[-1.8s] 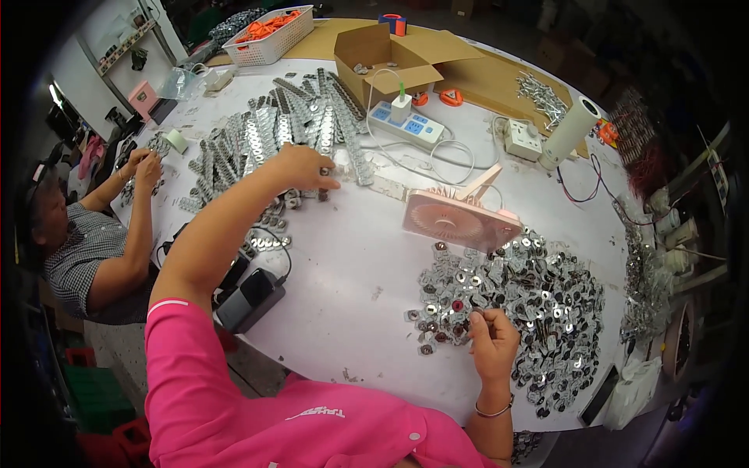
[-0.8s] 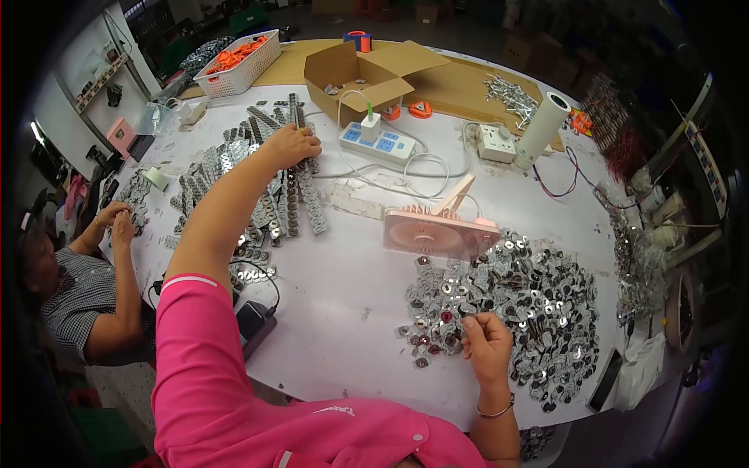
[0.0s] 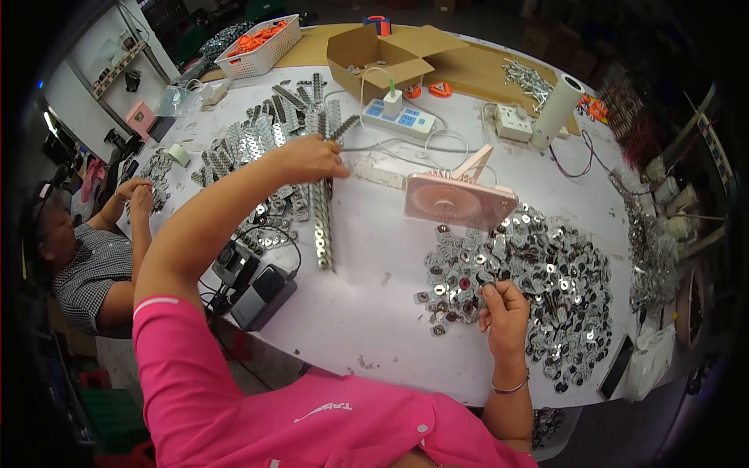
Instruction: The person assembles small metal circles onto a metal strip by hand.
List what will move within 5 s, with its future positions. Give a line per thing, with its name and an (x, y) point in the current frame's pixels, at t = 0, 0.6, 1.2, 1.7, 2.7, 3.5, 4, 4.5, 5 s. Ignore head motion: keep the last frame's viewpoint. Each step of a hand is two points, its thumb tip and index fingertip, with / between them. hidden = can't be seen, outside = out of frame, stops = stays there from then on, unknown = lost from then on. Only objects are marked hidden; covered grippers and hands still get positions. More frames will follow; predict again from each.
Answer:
metal strip with dark red discs: (321, 216) (310, 322) (343, 305) (374, 288) (475, 318) (467, 311) (466, 304) (466, 298) (466, 291)
metal strip with silver rings: (325, 216) (362, 194) (357, 224) (374, 219) stops
metal strip with silver rings: (339, 132) (341, 190) (332, 205) stops
flat grey patterned strip: hidden (348, 264) (374, 250) stops
small round metal piece: (486, 285) (478, 291) (464, 299) (465, 297) hidden hidden hidden hidden hidden
left hand: (326, 172)/(333, 174) (337, 262)/(357, 256) (326, 300)/(315, 273) (345, 316)/(352, 304) (400, 276)/(367, 203) (425, 294)/(427, 286) (411, 294)/(405, 295) (420, 304)/(415, 316) (435, 305)/(441, 296)
right hand: (488, 289)/(485, 297) (478, 294)/(475, 299) (464, 305)/(462, 308) (468, 302)/(463, 303) (487, 271)/(482, 271) (457, 290)/(457, 294) (434, 303)/(436, 304) (425, 302)/(420, 310) (459, 300)/(459, 309)

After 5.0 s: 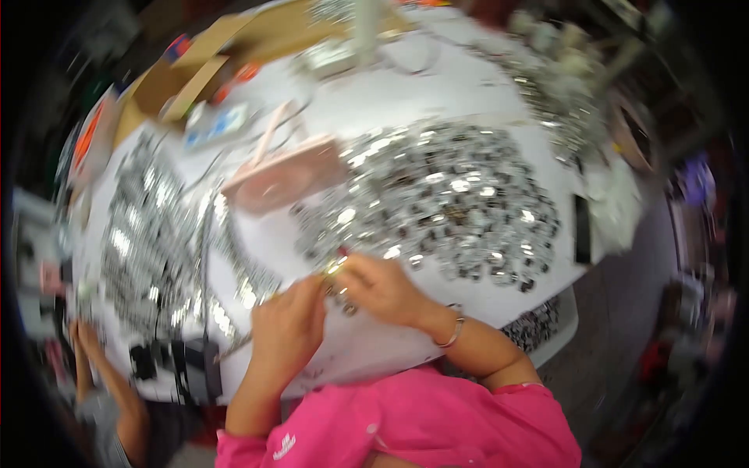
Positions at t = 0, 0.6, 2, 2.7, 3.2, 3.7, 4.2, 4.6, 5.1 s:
metal strip with dark red discs: (318, 281) (289, 314) (324, 305) (291, 304) (294, 303) (293, 297) (320, 303) (293, 304) (294, 301)
small round metal piece: hidden (348, 260) hidden (344, 270) (349, 264) (353, 257) (342, 289) stops
left hand: (320, 298)/(319, 286) (324, 296)/(327, 277) (326, 314)/(325, 317) (321, 292)/(315, 280) (343, 292)/(329, 268) (323, 294)/(317, 277) (320, 311)/(316, 310) (325, 297)/(321, 286) (323, 298)/(324, 282)
right hand: (340, 278)/(350, 284) (349, 265)/(352, 276) (341, 295)/(341, 302) (346, 272)/(351, 285) (353, 259)/(357, 277) (355, 260)/(357, 256) (343, 297)/(344, 303) (344, 278)/(349, 283) (347, 271)/(349, 280)

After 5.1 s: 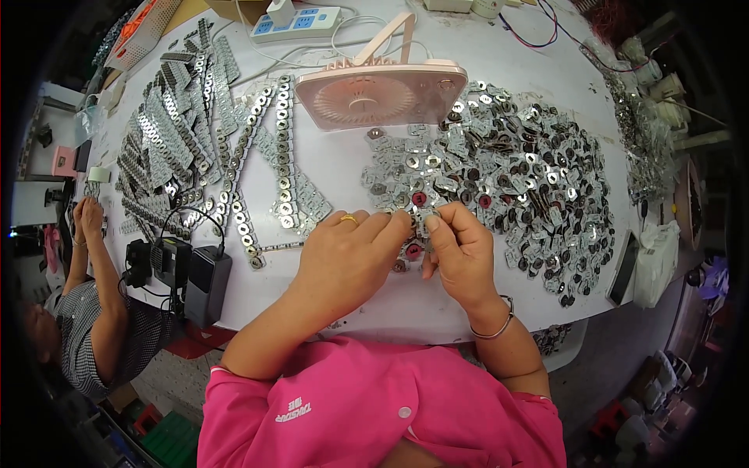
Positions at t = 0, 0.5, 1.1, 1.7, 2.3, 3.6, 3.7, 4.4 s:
metal strip with dark red discs: (351, 234) (377, 236) (355, 237) (356, 235) (386, 254) (382, 234) (384, 239) (375, 232)
small round metal piece: (412, 232) (412, 229) (415, 220) (418, 211) hidden (411, 231) (411, 238) hidden
left hand: (387, 241)/(397, 224) (380, 240)/(387, 218) (388, 242)/(390, 231) (384, 242)/(401, 216) (388, 271)/(381, 264) (373, 243)/(373, 229) (369, 247)/(366, 238) (384, 241)/(390, 228)
right hand: (427, 220)/(423, 230) (422, 233)/(418, 222) (420, 224)/(417, 237) (428, 215)/(427, 224) (412, 259)/(408, 267) (418, 240)/(413, 232) (414, 248)/(410, 244) (418, 229)/(419, 240)

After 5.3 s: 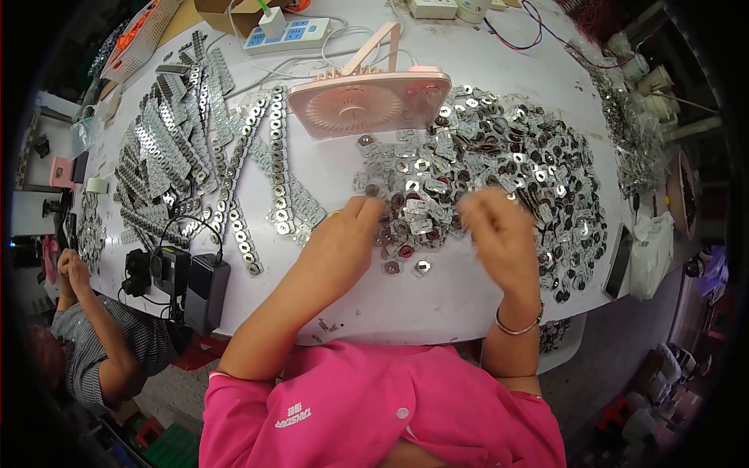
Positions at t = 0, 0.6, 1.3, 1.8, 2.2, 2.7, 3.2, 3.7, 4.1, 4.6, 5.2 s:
metal strip with dark red discs: (377, 216) (388, 209) (395, 232) (361, 247) (376, 255) (391, 220) (405, 216) (398, 218) (396, 244) (399, 219) (412, 211)
small round metal piece: hidden hidden hidden (394, 239) (400, 228) (408, 216) (415, 214) (422, 213) (418, 214) (413, 215) hidden
left hand: (373, 231)/(377, 208) (371, 221)/(381, 201) (382, 243)/(401, 215) (356, 256)/(353, 255) (369, 267)/(373, 262) (374, 233)/(377, 223) (380, 232)/(392, 208) (395, 228)/(390, 217) (392, 255)/(385, 259) (380, 232)/(383, 218) (381, 240)/(391, 213)
right hand: (460, 211)/(462, 215) (451, 237)/(451, 240) (499, 232)/(497, 234) (398, 243)/(398, 252) (397, 249)/(395, 260) (406, 223)/(410, 235) (438, 201)/(442, 209) (429, 218)/(429, 215) (412, 240)/(410, 246) (413, 219)/(418, 229) (436, 204)/(441, 201)

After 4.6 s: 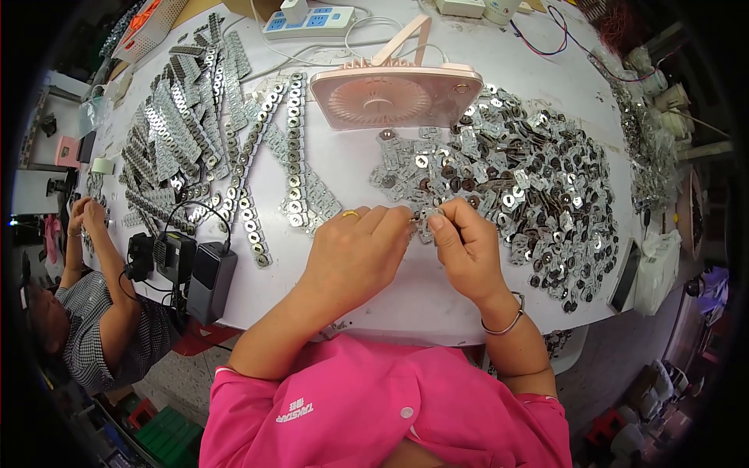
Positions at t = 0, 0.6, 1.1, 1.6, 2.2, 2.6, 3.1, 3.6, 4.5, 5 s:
metal strip with dark red discs: (418, 219) (431, 212) (423, 226) (415, 226) (405, 227) (398, 227) (401, 230) hidden hidden (400, 220)
small round metal piece: (432, 215) hidden hidden hidden hidden hidden (412, 220) hidden hidden hidden
left hand: (397, 231)/(402, 217) (397, 239)/(410, 212) (406, 235)/(403, 223) (420, 238)/(418, 218) (413, 224)/(407, 208) (378, 241)/(380, 234) (378, 239)/(380, 234) (402, 235)/(403, 225) (398, 233)/(397, 217) (382, 247)/(386, 232)
right hand: (432, 220)/(435, 230) (456, 206)/(460, 203) (452, 218)/(450, 233) (442, 203)/(447, 191) (448, 195)/(443, 188) (416, 218)/(416, 222) (415, 219)/(411, 229) (440, 221)/(441, 243) (434, 209)/(434, 194) (422, 215)/(420, 223)

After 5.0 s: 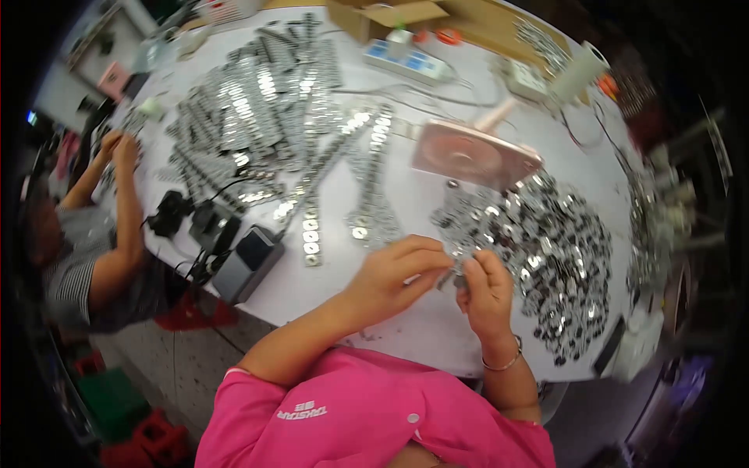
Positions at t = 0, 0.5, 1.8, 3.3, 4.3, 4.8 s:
metal strip with dark red discs: (456, 261) (458, 264) (454, 261) (454, 260) (444, 271) (449, 270)
right hand: (471, 261)/(467, 268) (465, 263)/(456, 272) (461, 264)/(454, 271) (466, 262)/(456, 269) (459, 272)/(454, 283) (474, 261)/(463, 273)

